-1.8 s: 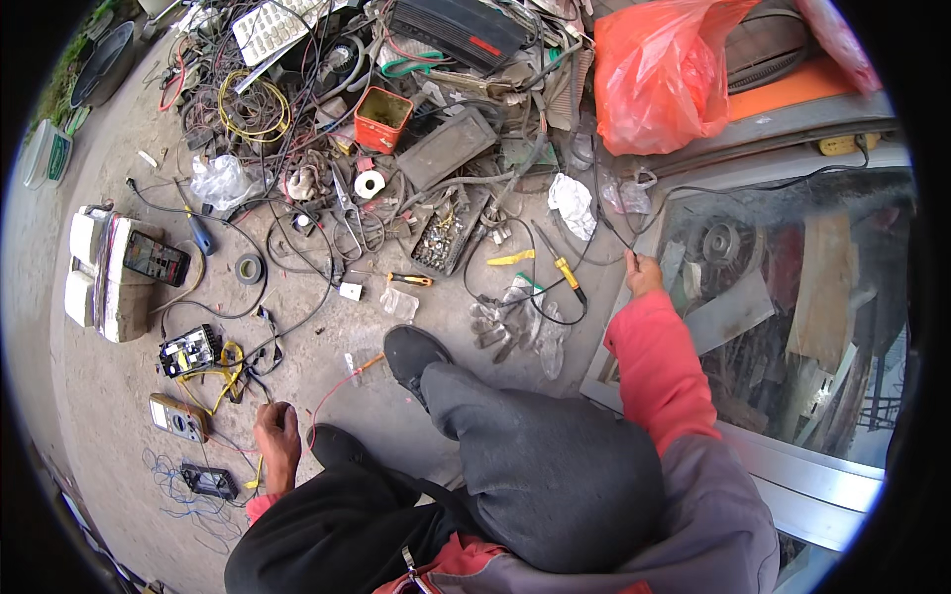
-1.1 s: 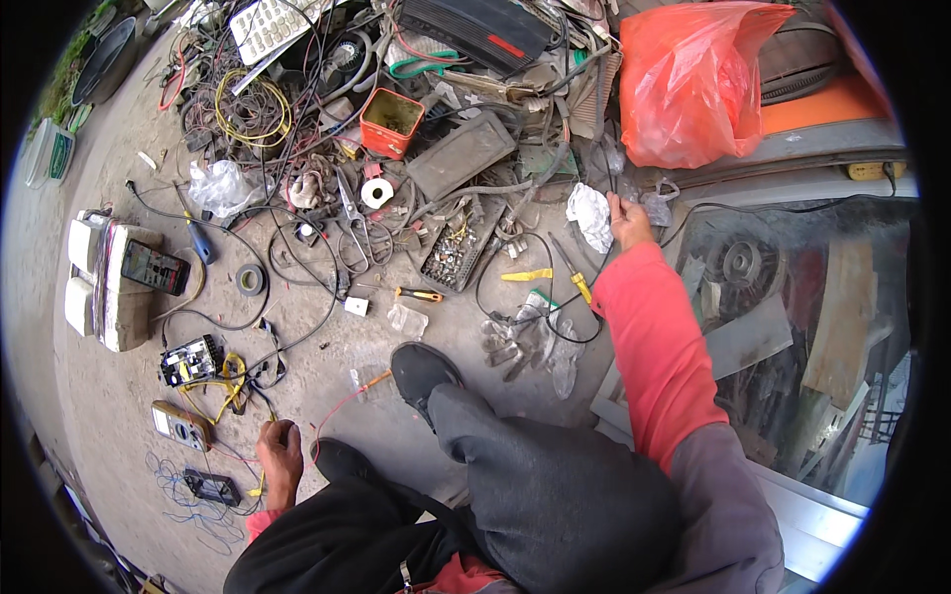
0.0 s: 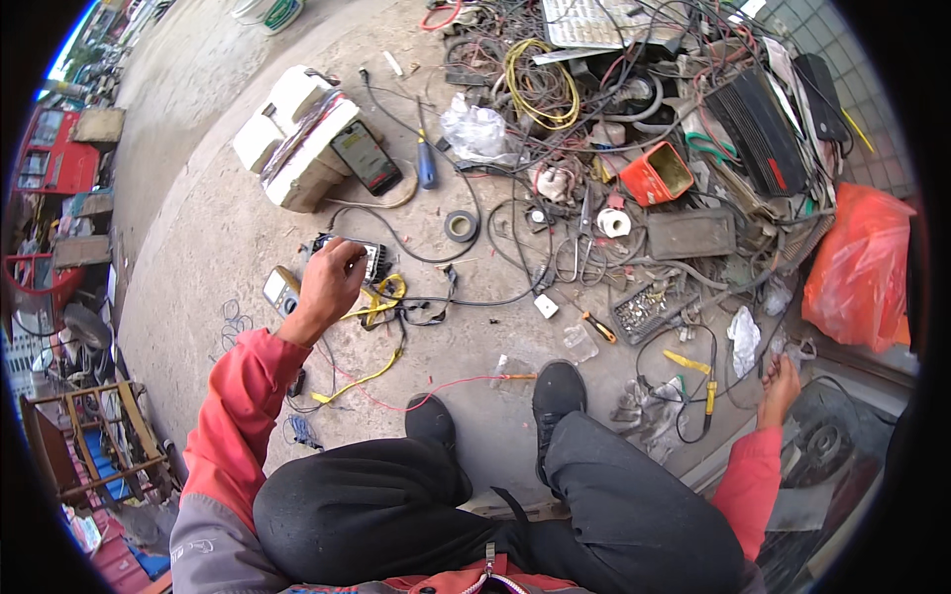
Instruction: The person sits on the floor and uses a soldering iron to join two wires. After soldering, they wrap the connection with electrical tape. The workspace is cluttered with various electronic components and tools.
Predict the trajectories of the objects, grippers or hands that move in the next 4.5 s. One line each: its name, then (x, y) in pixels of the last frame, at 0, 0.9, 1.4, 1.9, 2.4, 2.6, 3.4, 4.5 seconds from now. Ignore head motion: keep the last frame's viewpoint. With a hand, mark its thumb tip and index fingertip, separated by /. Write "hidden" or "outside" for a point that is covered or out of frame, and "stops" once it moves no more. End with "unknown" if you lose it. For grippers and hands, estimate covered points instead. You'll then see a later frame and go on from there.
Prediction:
left hand: (363, 261)/(362, 254) (370, 168)/(347, 174) (334, 134)/(324, 157) (332, 145)/(326, 168) (334, 151)/(327, 171) (333, 152)/(326, 172) (333, 159)/(326, 176) (401, 259)/(400, 259)
right hand: (785, 355)/(781, 354) (731, 359)/(725, 371) (724, 362)/(719, 373) (717, 359)/(713, 369) (712, 357)/(708, 366) (709, 356)/(705, 366) (704, 356)/(701, 366) (689, 358)/(686, 370)

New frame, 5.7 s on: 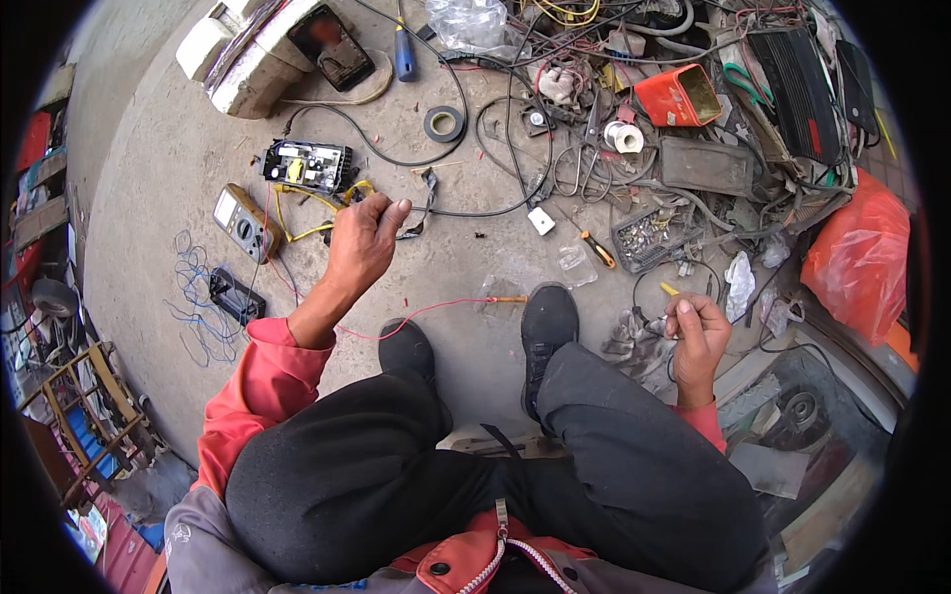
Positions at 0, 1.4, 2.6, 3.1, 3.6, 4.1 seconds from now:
orange test probe with red wire: (507, 300) (513, 262) (542, 257) (548, 254) stops
left hand: (405, 206)/(387, 227) (473, 285)/(468, 286) (482, 294)/(475, 300) (489, 295)/(478, 301) stops
right hand: (686, 303)/(677, 311) (586, 300)/(578, 305) (542, 253)/(536, 269) (543, 254)/(543, 273) (545, 252)/(544, 271) (551, 250)/(550, 269)

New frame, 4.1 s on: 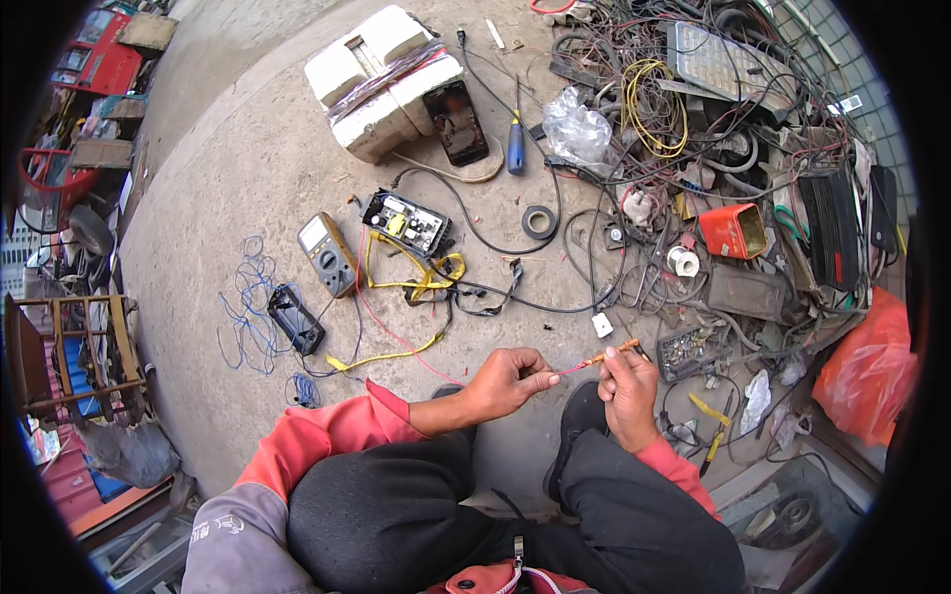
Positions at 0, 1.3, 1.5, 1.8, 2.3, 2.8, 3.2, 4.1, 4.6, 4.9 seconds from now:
black electrical tape roll: (539, 223) (539, 223) (539, 223) (539, 223) (537, 225) (552, 255) (556, 291) (547, 287) (544, 292) (559, 329)
orange test probe with red wire: (609, 353) (617, 355) (619, 358) (619, 360) (624, 361) (629, 352) (566, 368) stops
left hand: (557, 378)/(544, 383) (531, 273)/(514, 286) (522, 244)/(508, 251) (525, 224)/(507, 220) (533, 223)/(512, 220) (558, 249)/(560, 264) (566, 295)/(565, 299) (548, 285)/(550, 290) (539, 289)/(539, 293) (553, 321)/(552, 317)
right hand: (612, 350)/(607, 366) (619, 351)/(614, 369) (619, 354)/(615, 369) (621, 356)/(615, 372) (624, 358)/(618, 374) (626, 350)/(614, 358) (558, 376)/(572, 368) stops

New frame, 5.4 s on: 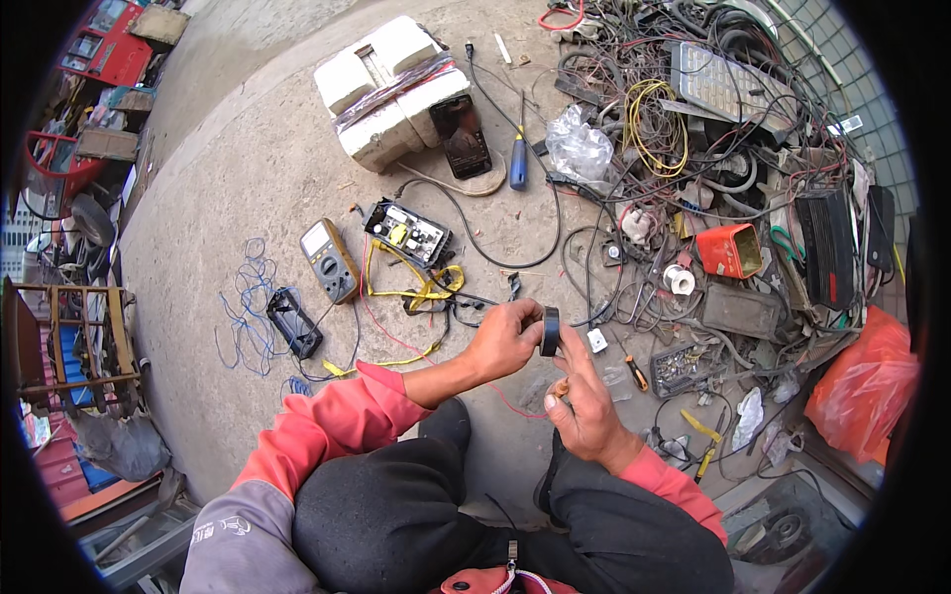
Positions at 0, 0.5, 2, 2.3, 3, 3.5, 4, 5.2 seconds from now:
black electrical tape roll: (550, 331) (521, 315) (441, 414) (349, 451) (198, 427) (155, 503) outside (477, 518)
orange test probe with red wire: (559, 389) (590, 368) (506, 371) (466, 386) (356, 355) (339, 438) (456, 551) (559, 414)
thin black wire piece: hidden hidden (544, 380) hidden hidden hidden (540, 491) (525, 426)
left hand: (542, 324)/(539, 323) (528, 312)/(531, 316) (465, 390)/(475, 376) (385, 406)/(411, 388) (232, 351)/(290, 344) (170, 411)/(229, 394) (338, 561)/(398, 513) (487, 474)/(507, 462)
right hand: (549, 398)/(559, 389) (577, 373)/(577, 367) (586, 386)/(560, 380) (565, 424)/(552, 423) (603, 419)/(593, 425) (783, 369)/(769, 381) (586, 482)/(551, 464) (576, 398)/(560, 405)

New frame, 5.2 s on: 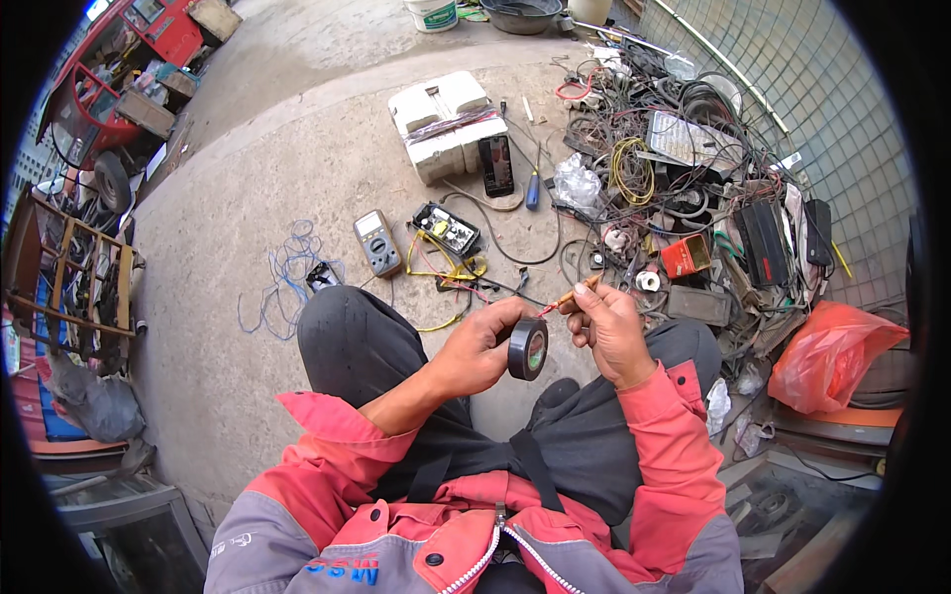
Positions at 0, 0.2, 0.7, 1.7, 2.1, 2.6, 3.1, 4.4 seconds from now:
black electrical tape roll: (528, 349) (518, 336) (525, 335) (547, 335) (548, 317) (541, 332) (553, 354) (549, 358)
orange test probe with red wire: (572, 294) (552, 283) (535, 282) (528, 279) (524, 276) (527, 276) (539, 283) (552, 294)
thin black wire piece: (550, 311) (547, 308) (547, 315) (524, 308) (526, 305) (537, 311) stops
left hand: (525, 342)/(540, 330) (519, 330)/(527, 318) (516, 327)/(512, 315) (513, 320)/(509, 310) (512, 313)/(508, 310) (519, 323)/(518, 311) (531, 338)/(535, 317) (527, 332)/(522, 330)
right hand: (582, 286)/(571, 299) (577, 295)/(567, 311) (567, 312)/(556, 341) (553, 338)/(546, 327) (550, 345)/(550, 326) (552, 332)/(544, 343) (575, 309)/(536, 352) (570, 309)/(528, 350)

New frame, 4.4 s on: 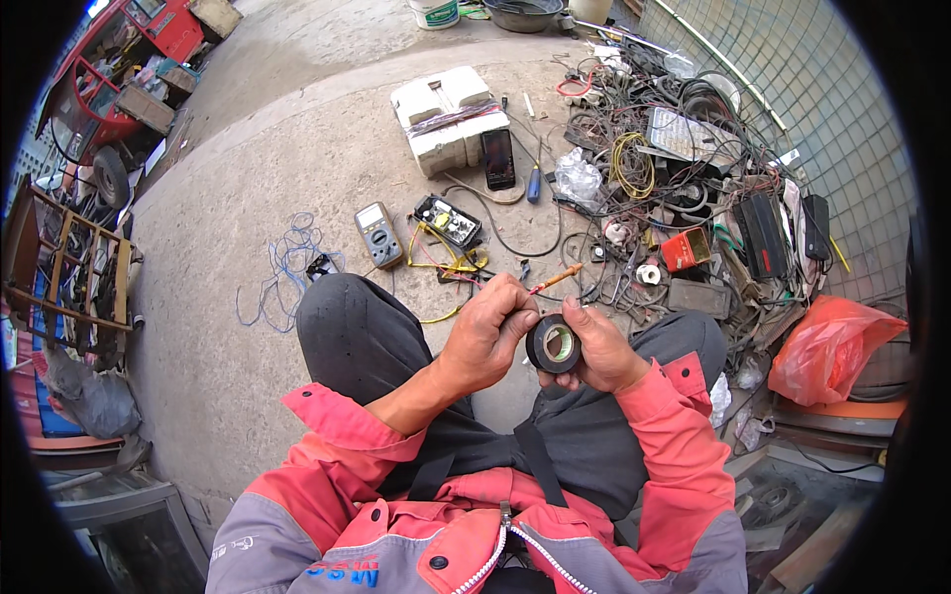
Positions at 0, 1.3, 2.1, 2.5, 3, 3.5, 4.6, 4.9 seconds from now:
black electrical tape roll: (554, 343) (538, 328) (539, 328) (539, 329) (540, 320) (558, 319) (553, 321) (554, 326)
orange test probe with red wire: (557, 278) (544, 279) (544, 276) (543, 278) (540, 273) (539, 266) (563, 278) (568, 280)
thin black wire piece: (550, 297) (535, 294) (535, 295) (536, 294) (535, 293) (530, 290) hidden hidden
left hand: (533, 317)/(528, 314) (517, 306)/(510, 307) (519, 305)/(512, 308) (520, 307)/(513, 310) (528, 307)/(518, 310) (514, 291)/(511, 288) (519, 298)/(515, 279) (525, 302)/(518, 284)
right hand: (575, 293)/(534, 336) (531, 347)/(528, 318) (553, 345)/(530, 319) (547, 335)/(531, 326) (547, 316)/(533, 318) (558, 303)/(543, 307) (557, 294)/(540, 293) (556, 295)/(540, 294)

